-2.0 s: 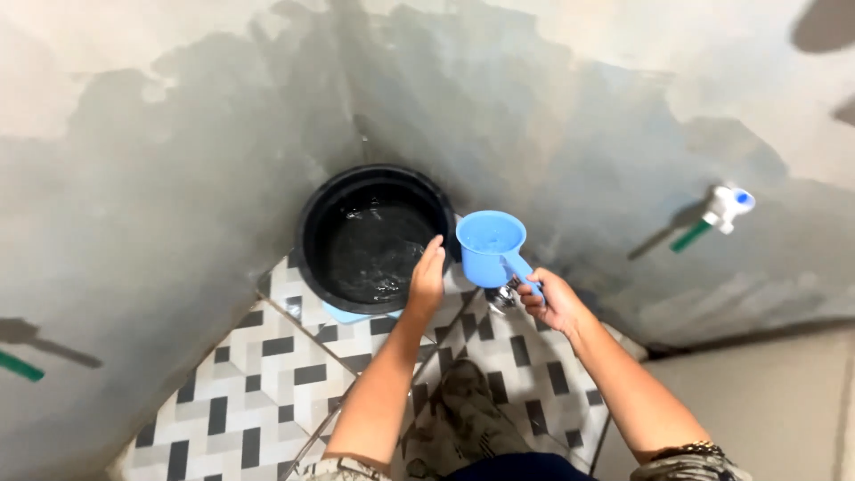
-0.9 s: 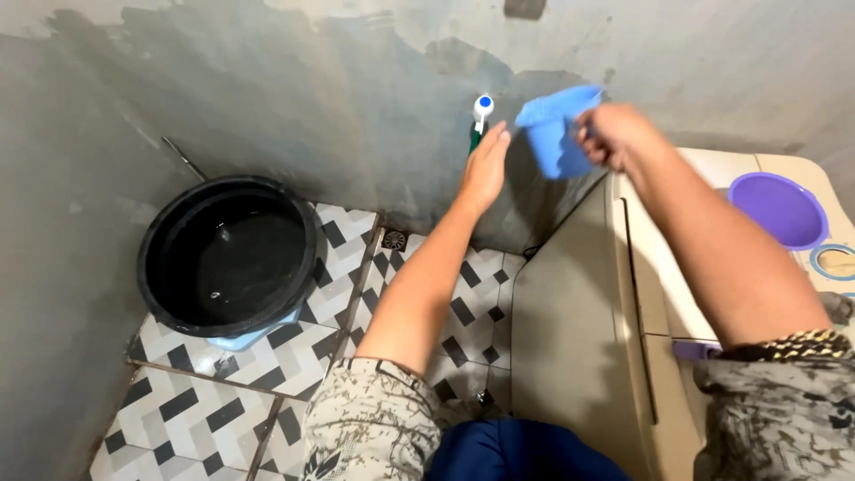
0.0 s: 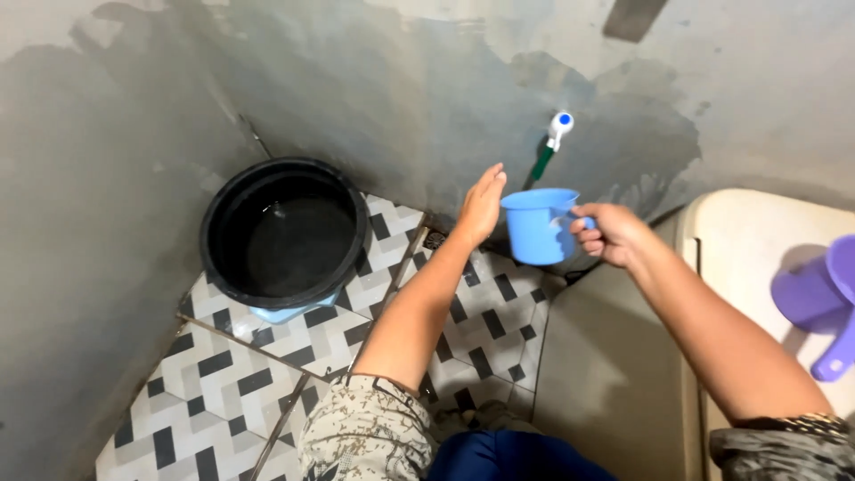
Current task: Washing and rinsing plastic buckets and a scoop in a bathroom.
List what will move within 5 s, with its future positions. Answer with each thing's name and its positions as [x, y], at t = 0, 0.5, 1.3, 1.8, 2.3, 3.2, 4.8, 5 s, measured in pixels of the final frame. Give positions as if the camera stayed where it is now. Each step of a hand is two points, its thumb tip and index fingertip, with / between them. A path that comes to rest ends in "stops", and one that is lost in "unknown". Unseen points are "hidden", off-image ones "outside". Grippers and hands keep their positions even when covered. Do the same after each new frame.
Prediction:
blue plastic water scoop: [541, 226] [540, 105] [543, 106] [494, 71] [476, 103] [413, 130] hidden [224, 108]
left hand: [501, 172]/[500, 162] [461, 121]/[460, 113] [414, 110]/[412, 100] [397, 100]/[396, 91] [378, 101]/[379, 94] [316, 142]/[316, 133] [185, 147]/[184, 138] [198, 172]/[196, 163]
right hand: [576, 209]/[579, 214] [561, 77]/[561, 82] [547, 55]/[551, 60] [528, 25]/[525, 30] [470, 53]/[476, 62] [398, 96]/[397, 99] unknown

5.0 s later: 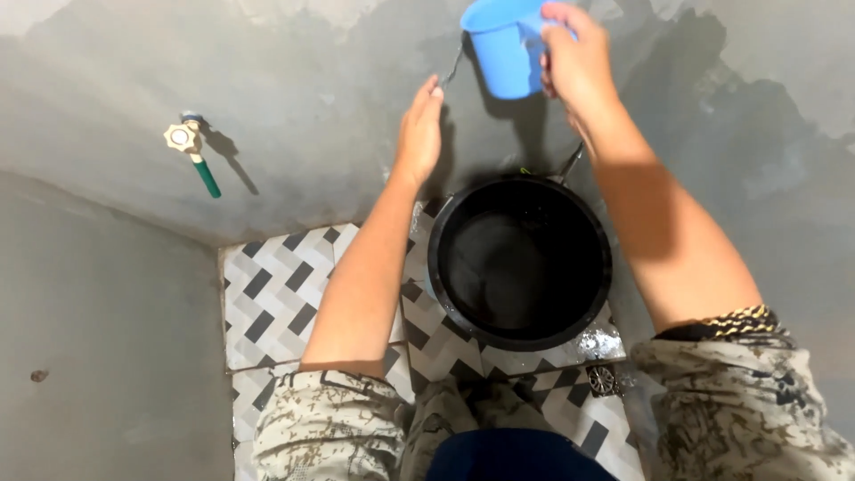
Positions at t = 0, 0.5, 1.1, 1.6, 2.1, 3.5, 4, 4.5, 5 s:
blue plastic water scoop: [509, 47] [482, 204] [522, 244] [470, 227] [492, 202] [330, 88] [185, 144] [287, 282] [182, 175]
left hand: [436, 92]/[436, 76] [446, 219]/[445, 204] [435, 254]/[434, 245] [428, 243]/[428, 233] [393, 228]/[392, 211] [234, 106]/[236, 70] [133, 167]/[137, 131] [208, 224]/[205, 201] [160, 246]/[160, 220]
right hand: [549, 26]/[547, 9] [513, 217]/[506, 217] [511, 263]/[515, 267] [502, 247]/[499, 248] [528, 202]/[531, 210] outside [214, 13]/[195, 13] [254, 191]/[259, 205] [128, 102]/[137, 102]

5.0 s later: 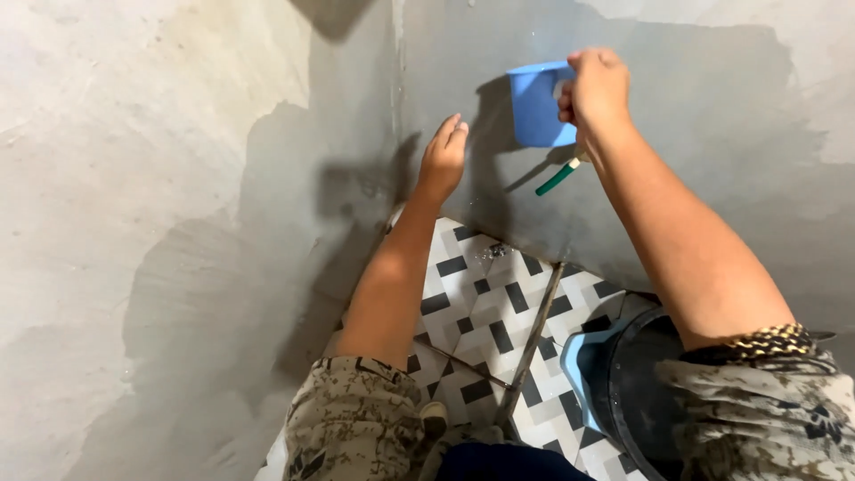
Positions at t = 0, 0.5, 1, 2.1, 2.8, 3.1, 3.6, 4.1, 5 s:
blue plastic water scoop: [541, 104] [509, 172] [423, 12] [498, 302] [540, 396] [544, 400] [527, 381] [554, 373] [427, 297]
left hand: [460, 127]/[457, 116] [424, 132]/[420, 122] [340, 80]/[338, 71] [471, 298]/[472, 290] [514, 369]/[514, 363] [515, 371]/[514, 365] [515, 372]/[515, 366] [520, 357]/[519, 344] [356, 313]/[358, 293]
right hand: [578, 57]/[570, 60] [506, 113]/[507, 124] [371, 17]/[374, 23] [527, 326]/[526, 311] [544, 414]/[549, 412] [538, 418]/[545, 413] [542, 414]/[538, 417] [585, 413]/[576, 411] [467, 301]/[461, 310]

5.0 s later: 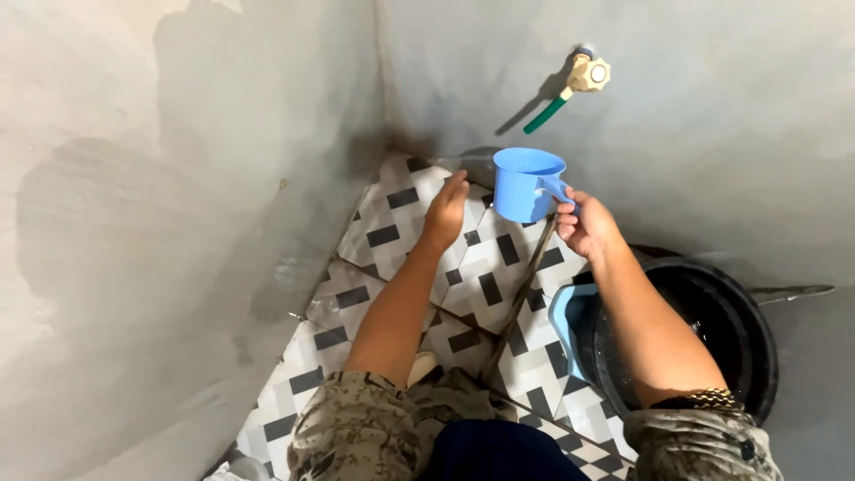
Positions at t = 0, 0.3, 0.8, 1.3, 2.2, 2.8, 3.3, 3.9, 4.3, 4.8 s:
blue plastic water scoop: [528, 184] [516, 200] [451, 167] [420, 146] [472, 144] [569, 179] [545, 251] [589, 293] [570, 337] [573, 332]
left hand: [466, 185]/[465, 173] [423, 186]/[425, 173] [395, 181]/[397, 169] [358, 160]/[364, 145] [407, 177]/[412, 165] [456, 198]/[461, 188] [492, 248]/[495, 240] [517, 277]/[519, 273] [529, 293]/[527, 290] [534, 298]/[532, 295]
right hand: [568, 190]/[561, 198] [536, 193]/[536, 200] [466, 167]/[467, 178] [467, 149]/[472, 158] [478, 142]/[484, 148] [554, 189]/[570, 191] [524, 270]/[539, 265] [571, 314]/[580, 312] [561, 345]/[570, 348] [552, 347]/[558, 346]

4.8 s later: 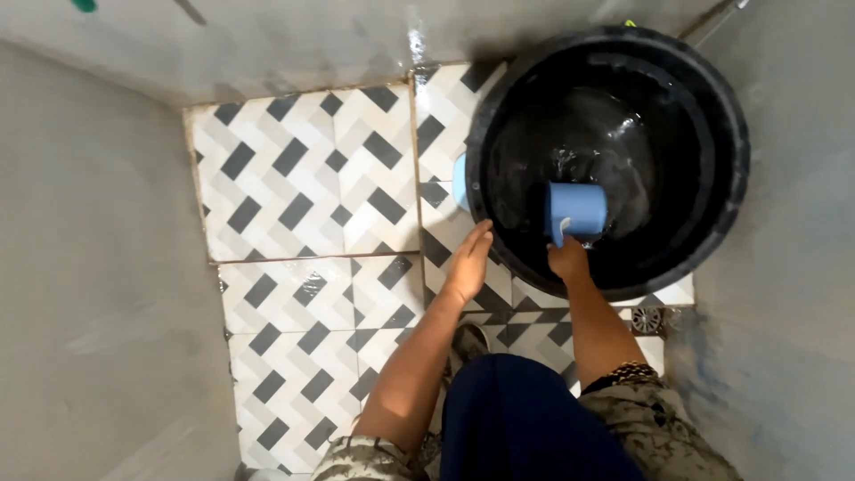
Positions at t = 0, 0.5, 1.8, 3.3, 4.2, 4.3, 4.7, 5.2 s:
blue plastic water scoop: [576, 211] [574, 216] [208, 220] [207, 55] [281, 150] [266, 150] [348, 174] [363, 194]
left hand: [486, 234]/[488, 221] [467, 250]/[473, 229] [0, 310]/[50, 246] outside/[49, 59] [78, 175]/[135, 138] [82, 178]/[141, 142] [103, 197]/[157, 161] [17, 237]/[74, 193]
right hand: [552, 243]/[561, 236] [617, 282]/[616, 287] [343, 286]/[351, 298] [253, 22]/[254, 37] [339, 150]/[338, 157] [325, 147]/[322, 155] [393, 165]/[386, 172] [389, 188]/[387, 197]

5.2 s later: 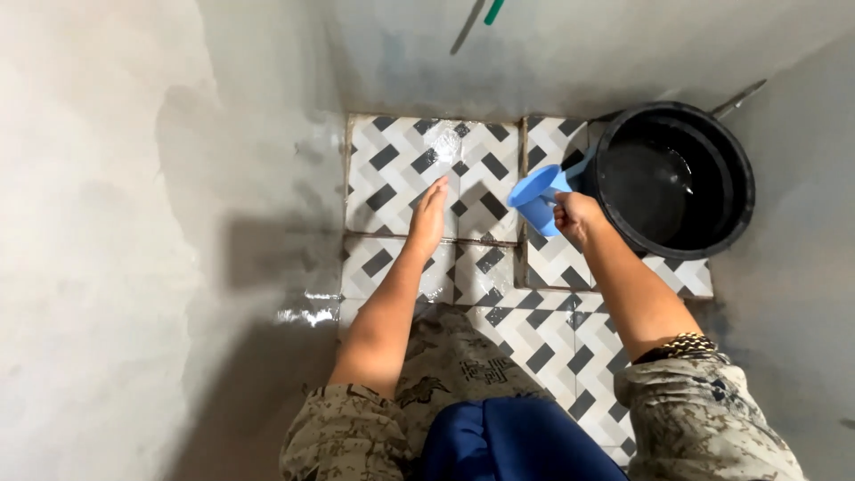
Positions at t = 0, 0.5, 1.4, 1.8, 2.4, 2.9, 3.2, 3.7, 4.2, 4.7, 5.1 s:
blue plastic water scoop: [540, 199] [416, 158] [550, 199] [570, 230] [574, 259] [620, 256] [624, 247] [626, 253] [621, 244] stops
left hand: [440, 187]/[446, 176] [344, 189]/[350, 175] [450, 217]/[456, 205] [496, 232]/[502, 222] [539, 256]/[545, 251] [574, 256]/[576, 251] [598, 252]/[598, 249] [604, 250]/[600, 248] [599, 253]/[599, 251] [603, 261]/[602, 257] [606, 316]/[607, 309]
right hand: [556, 194]/[556, 199] [430, 154]/[434, 162] [539, 203]/[547, 202] [573, 238]/[575, 240] [597, 282]/[593, 287] [631, 282]/[626, 281] [626, 269]/[624, 267] [626, 263]/[627, 263] [617, 275]/[621, 271] [651, 306]/[650, 304] [659, 372]/[654, 366]

